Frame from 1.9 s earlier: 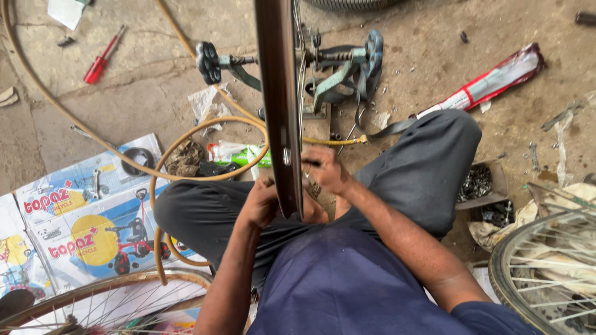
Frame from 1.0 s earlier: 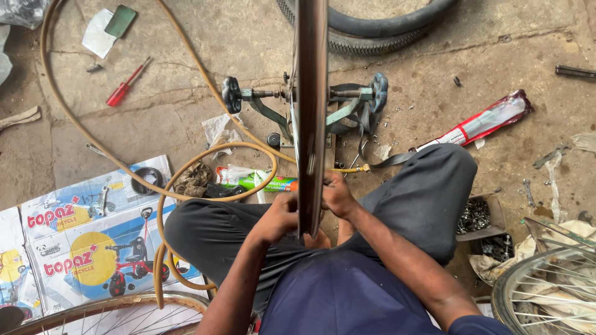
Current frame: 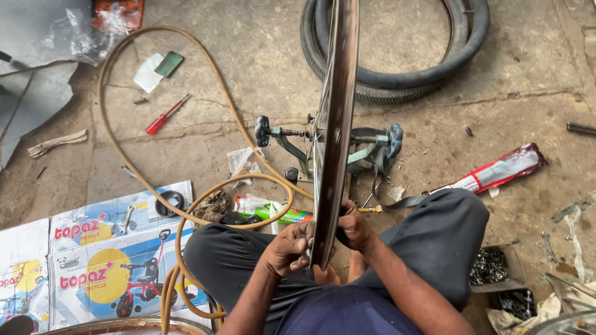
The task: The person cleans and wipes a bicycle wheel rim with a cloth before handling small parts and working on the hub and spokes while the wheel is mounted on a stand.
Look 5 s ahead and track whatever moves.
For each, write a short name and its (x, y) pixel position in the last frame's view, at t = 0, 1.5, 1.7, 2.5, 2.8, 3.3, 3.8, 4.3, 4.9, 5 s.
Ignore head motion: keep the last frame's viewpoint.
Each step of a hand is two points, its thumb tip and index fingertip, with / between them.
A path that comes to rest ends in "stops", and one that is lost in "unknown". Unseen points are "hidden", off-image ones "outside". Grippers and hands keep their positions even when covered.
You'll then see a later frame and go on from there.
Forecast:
rusty spoked bicycle wheel: (333, 135) (325, 137) (325, 140) (316, 134) (310, 132) (311, 134) (308, 132) stops
round metal spoke key: hidden (343, 200) (344, 199) (335, 217) (331, 219) (331, 221) (331, 221) (332, 225) (320, 244) (318, 244)
left hand: (304, 240)/(307, 242) (310, 230)/(303, 191) (292, 219)/(298, 223) (297, 163)/(298, 166) (297, 161)/(303, 162) (298, 162)/(301, 166) (295, 157)/(302, 163) (294, 158)/(300, 164) stops
right hand: (328, 219)/(326, 215) (343, 208)/(342, 190) (345, 205)/(344, 189) (339, 218)/(336, 209) (336, 219)/(333, 211) (336, 220)/(333, 212) (335, 221)/(333, 212) (335, 225)/(333, 216) (318, 262)/(316, 253) (313, 269)/(315, 254)

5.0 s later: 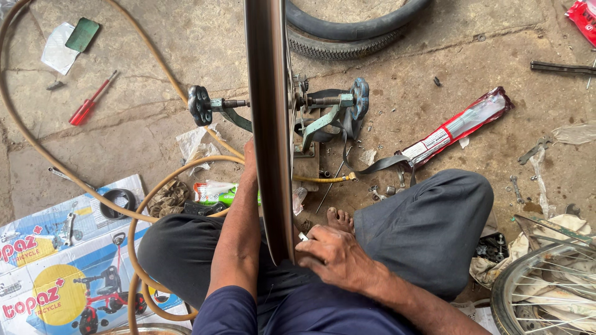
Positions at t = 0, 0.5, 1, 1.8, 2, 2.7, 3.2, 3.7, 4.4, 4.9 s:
round metal spoke key: (304, 237) (302, 238) (298, 239) (298, 239) (300, 230) (298, 237) (299, 242) (296, 220) (297, 239) (308, 203)
left hand: (265, 138)/(270, 147) (269, 141)/(267, 145) (264, 139)/(269, 141) (265, 132)/(273, 136) (267, 134)/(274, 140) (267, 132)/(275, 134) (269, 132)/(276, 135) (265, 133)/(274, 132) (264, 132)/(275, 135) (267, 138)/(268, 135)
right hand: (301, 265)/(301, 249) (289, 270)/(297, 249) (285, 261)/(292, 249) (288, 270)/(294, 253) (291, 253)/(291, 241) (287, 272)/(293, 251) (288, 274)/(292, 255) (297, 236)/(290, 227) (293, 264)/(299, 254) (297, 237)/(296, 229)

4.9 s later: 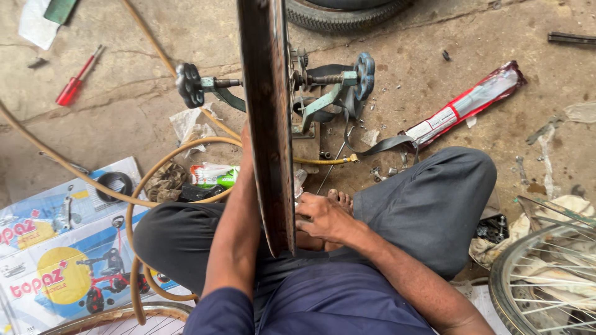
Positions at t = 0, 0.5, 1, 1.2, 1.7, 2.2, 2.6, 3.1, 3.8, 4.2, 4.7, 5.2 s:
rusty spoked bicycle wheel: (270, 84) (284, 87) (282, 90) (287, 90) (282, 91) (292, 86) (277, 81) (271, 78) (262, 73) (264, 76) (272, 77) (262, 84)
round metal spoke key: (306, 188) (314, 163) hidden hidden hidden hidden (303, 195) (310, 218) hidden hidden hidden (324, 163)
left hand: (264, 118)/(265, 114) (283, 178)/(283, 176) (280, 183)/(279, 177) (281, 183)/(281, 181) (272, 221)/(296, 203) (294, 207)/(285, 199) (285, 203)/(286, 195) (293, 194)/(283, 195) (270, 189)/(270, 179) (195, 127)/(199, 127) (227, 156)/(224, 155) (229, 106)/(226, 98)
right hand: (296, 222)/(295, 214) (308, 168)/(308, 160) (292, 176)/(290, 177) (298, 185)/(294, 179) (299, 246)/(299, 231) (303, 226)/(301, 213) (301, 207)/(293, 195) (312, 215)/(304, 209) (279, 177)/(270, 160) (277, 186)/(269, 176) (282, 182)/(270, 179) (324, 128)/(314, 129)

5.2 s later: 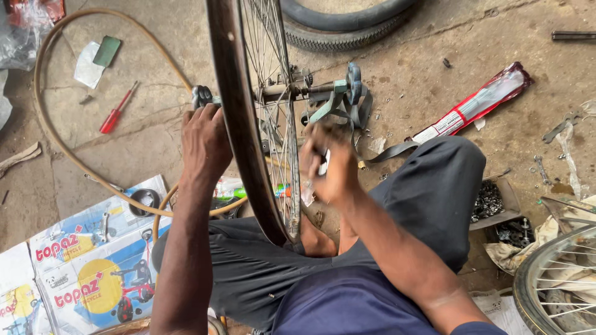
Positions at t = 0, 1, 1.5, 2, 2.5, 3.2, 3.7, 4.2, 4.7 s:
rusty spoked bicycle wheel: (263, 93) (256, 101) (272, 72) (260, 62) (273, 54) (278, 52) (280, 53) (282, 44) (277, 56)
loose silver spoke: (340, 166) (340, 166) (340, 166) (349, 150) (369, 115) outside outside outside outside
left hand: (234, 114)/(231, 107) (290, 208)/(262, 176) (323, 199)/(295, 172) (314, 206)/(288, 186) (293, 165)/(249, 124) outside outside outside outside
right hand: (321, 130)/(312, 132) (376, 128)/(374, 129) (350, 147)/(359, 141) (346, 147)/(355, 143) (357, 122)/(359, 120) (396, 27)/(401, 27) (390, 28)/(397, 28) (389, 31)/(394, 33) (360, 11)/(356, 17)

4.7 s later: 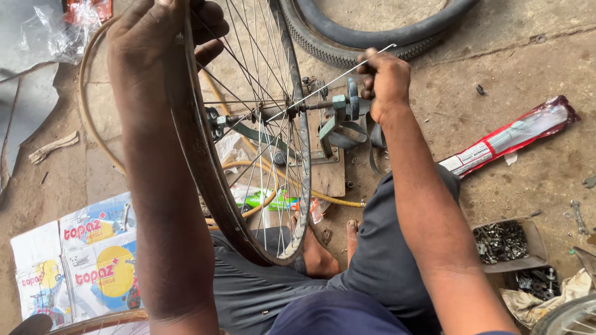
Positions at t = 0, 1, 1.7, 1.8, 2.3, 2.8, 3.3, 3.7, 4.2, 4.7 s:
rusty spoked bicycle wheel: (256, 115) (259, 115) (271, 118) (276, 119) (268, 117) (262, 114) (266, 115) (278, 116) (286, 115) (280, 124)
loose silver spoke: (331, 83) (252, 158) hidden hidden hidden hidden hidden hidden hidden hidden
left hand: outside (213, 156)/(216, 155) (269, 183)/(267, 172) (276, 179)/(282, 180) (269, 173)/(281, 177) (271, 167)/(286, 180) (288, 203)/(288, 196) (298, 206)/(309, 201) (298, 174)/(306, 176) (296, 167)/(306, 168)
right hand: (369, 54)/(364, 60) (350, 81)/(351, 76) (285, 225)/(286, 216) (289, 224)/(291, 215) (297, 224)/(303, 223) (296, 231)/(294, 228) (299, 216)/(307, 211) (290, 194)/(291, 177) (298, 177)/(302, 168) (307, 170)/(308, 161)

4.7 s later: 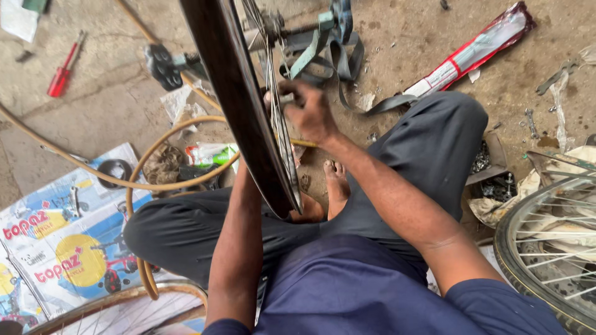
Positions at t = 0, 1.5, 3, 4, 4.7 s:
rusty spoked bicycle wheel: (240, 51) (262, 54) (278, 91) (272, 82) (257, 87)
left hand: (268, 101)/(279, 102) (296, 170)/(300, 161) (315, 134)/(336, 114) (320, 133)/(335, 116) (321, 154)/(347, 136)
right hand: (280, 105)/(278, 96) (319, 164)/(310, 155) (319, 194)/(306, 186) (319, 195)/(297, 186) (334, 209)/(294, 189)

